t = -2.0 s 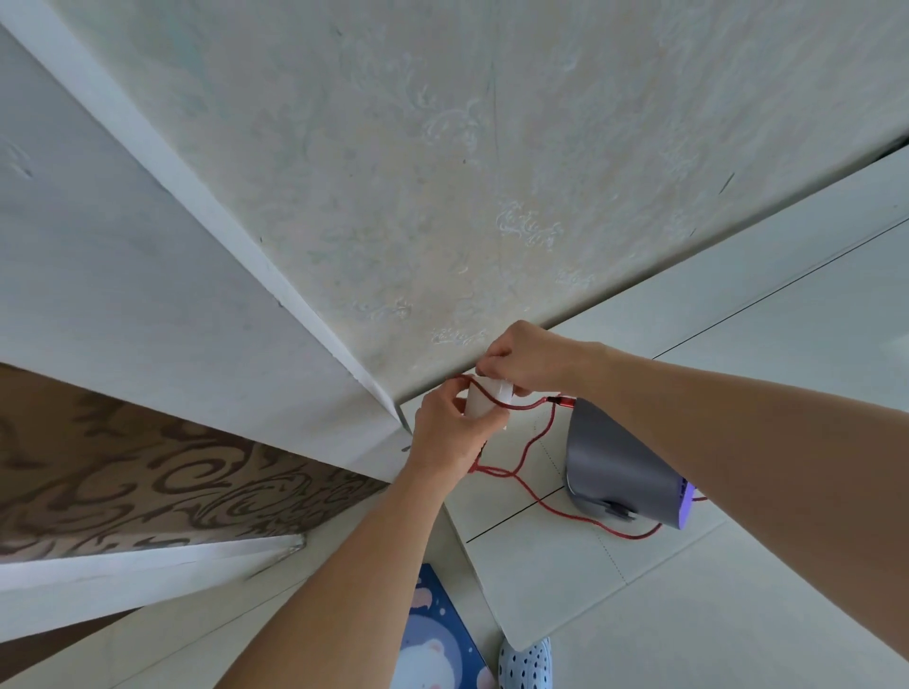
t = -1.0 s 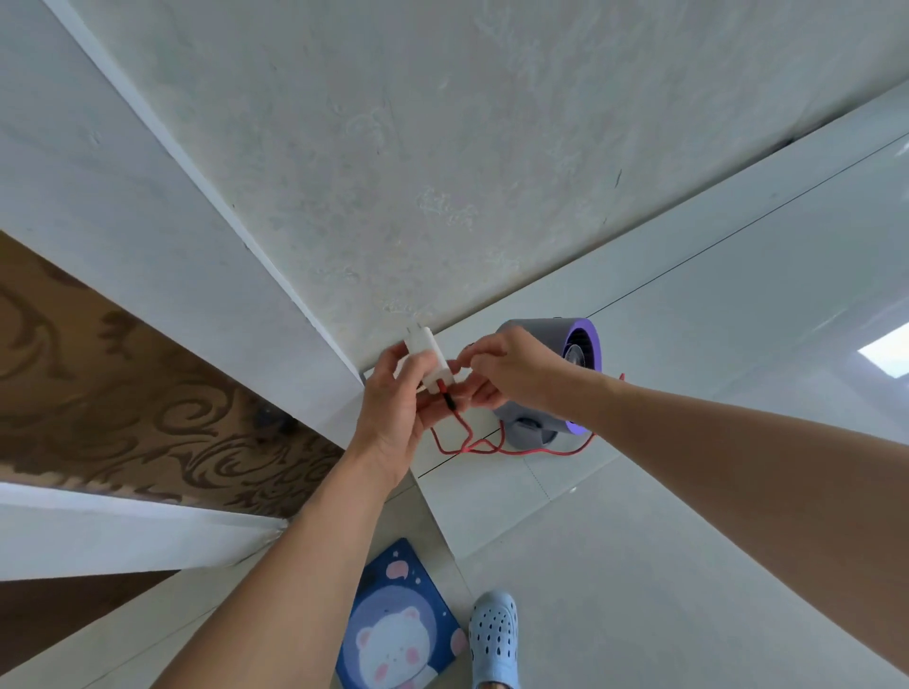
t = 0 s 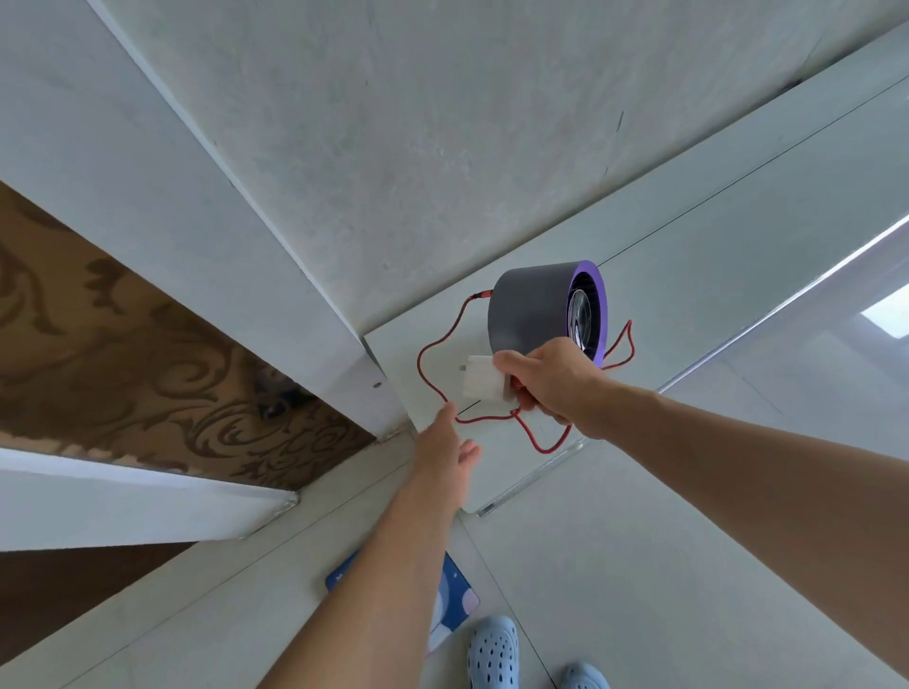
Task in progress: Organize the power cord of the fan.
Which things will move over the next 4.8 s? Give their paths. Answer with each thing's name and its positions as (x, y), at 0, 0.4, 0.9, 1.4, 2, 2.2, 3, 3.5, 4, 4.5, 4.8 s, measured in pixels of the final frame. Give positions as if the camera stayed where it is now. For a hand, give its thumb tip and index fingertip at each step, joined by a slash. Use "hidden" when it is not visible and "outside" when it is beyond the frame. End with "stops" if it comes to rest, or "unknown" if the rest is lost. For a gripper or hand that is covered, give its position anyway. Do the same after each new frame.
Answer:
white power adapter: (486, 378) (489, 394) (478, 417) (399, 442) (414, 490) (411, 470) (376, 427) (461, 331) (521, 253) (525, 89) (508, 93)
red power cord: (497, 418) (489, 430) (481, 454) (483, 440) (488, 414) (487, 417) (546, 447) (729, 286) (778, 9) outside outside
left hand: (457, 402)/(459, 420) (441, 415)/(449, 406) (470, 391)/(472, 413) (400, 432)/(369, 449) (426, 475)/(404, 461) (419, 460)/(395, 449) (377, 408)/(364, 409) (463, 306)/(453, 313) (520, 215)/(529, 222) (543, 46)/(471, 3) (523, 49)/(506, 77)
right hand: (504, 363)/(516, 398) (506, 379)/(511, 416) (462, 395)/(478, 415) (541, 439)/(529, 434) (467, 475)/(440, 419) (463, 479)/(462, 462) (629, 437)/(644, 460) (815, 290)/(794, 307) (858, 43)/(842, 59) outside outside

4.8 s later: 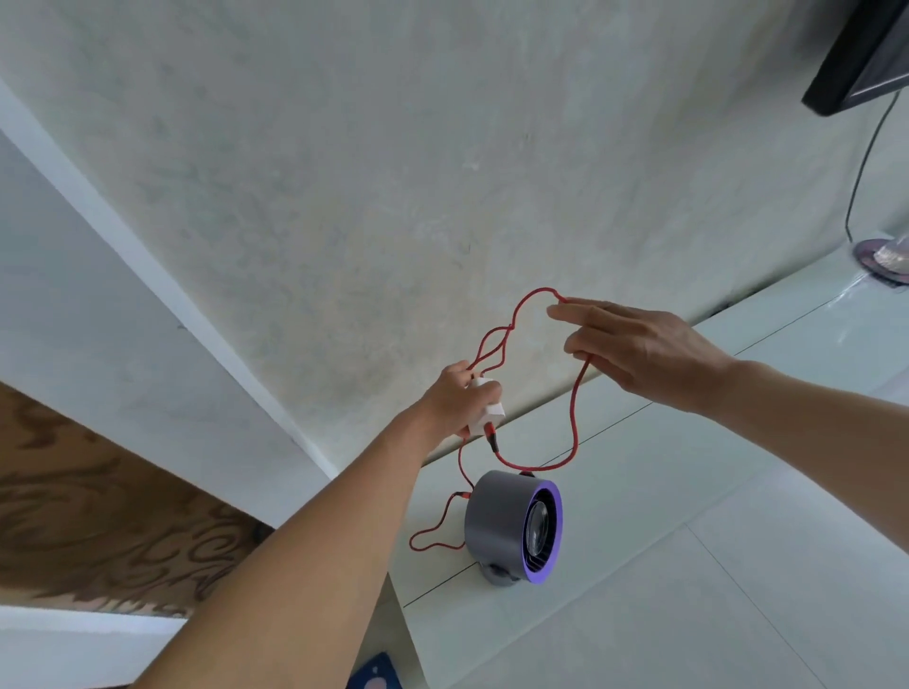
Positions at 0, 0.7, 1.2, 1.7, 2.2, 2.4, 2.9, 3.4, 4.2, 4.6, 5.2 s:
white power adapter: (484, 405) (447, 343) (454, 310) (542, 288) (640, 331) (672, 358) (611, 451) (432, 648) outside outside outside
red power cord: (508, 330) (484, 367) (442, 394) (392, 391) (398, 522) (404, 588) outside outside outside outside outside
left hand: (494, 389)/(485, 386) (447, 325)/(456, 336) (450, 293)/(472, 307) (366, 393)/(375, 344) (281, 451)/(303, 415) (259, 466)/(219, 507) (381, 585)/(351, 676) outside outside outside outside
right hand: (585, 353)/(580, 350) (600, 322)/(551, 324) (442, 317)/(475, 316) (553, 299)/(574, 309) (649, 345)/(660, 357) (683, 375)/(693, 380) (596, 517)/(614, 493) outside outside outside outside

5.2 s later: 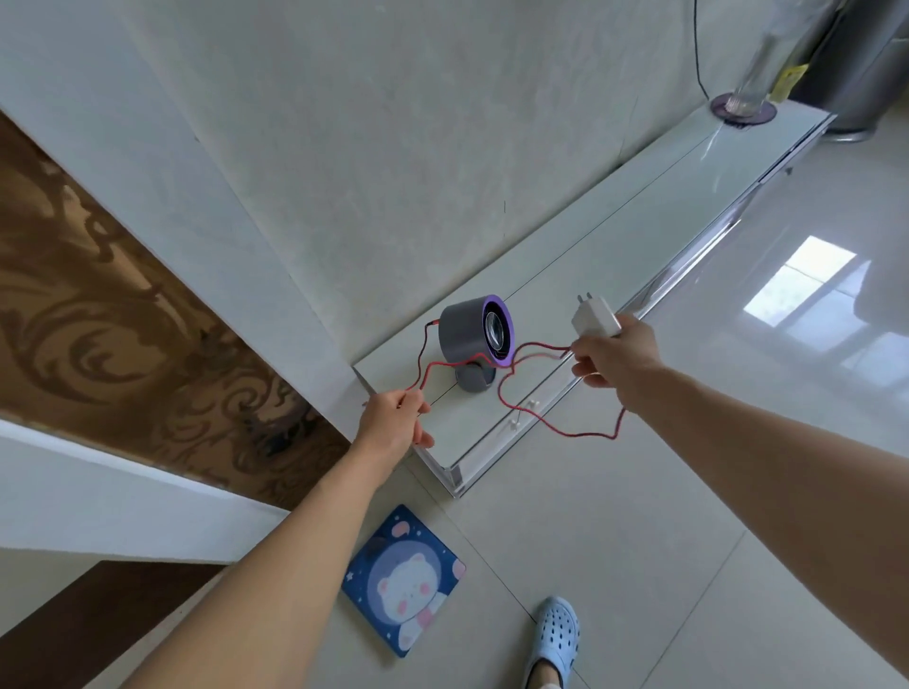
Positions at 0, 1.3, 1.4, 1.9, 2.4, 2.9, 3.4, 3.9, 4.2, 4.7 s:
white power adapter: (595, 320) (519, 365) (520, 363) (507, 359) (473, 396) (465, 405) (466, 396) (456, 400) (455, 398) (450, 393)
red power cord: (504, 376) (464, 384) (466, 379) (461, 425) (453, 419) (429, 399) (431, 390) (428, 379) (424, 379) (420, 380)
left hand: (414, 394)/(426, 413) (493, 415)/(490, 419) (481, 411)/(479, 409) (410, 395)/(426, 426) (443, 408)/(463, 409) (438, 415)/(440, 414) (443, 404)/(442, 404) (441, 389)/(438, 393) (436, 391)/(436, 394) (431, 395)/(430, 393)
right hand: (578, 352)/(591, 332) (500, 393)/(504, 389) (503, 391)/(508, 382) (496, 384)/(491, 380) (477, 422)/(469, 410) (464, 418)/(455, 397) (452, 403)/(462, 389) (450, 409)/(460, 384) (444, 406)/(459, 382) (439, 396)/(453, 391)

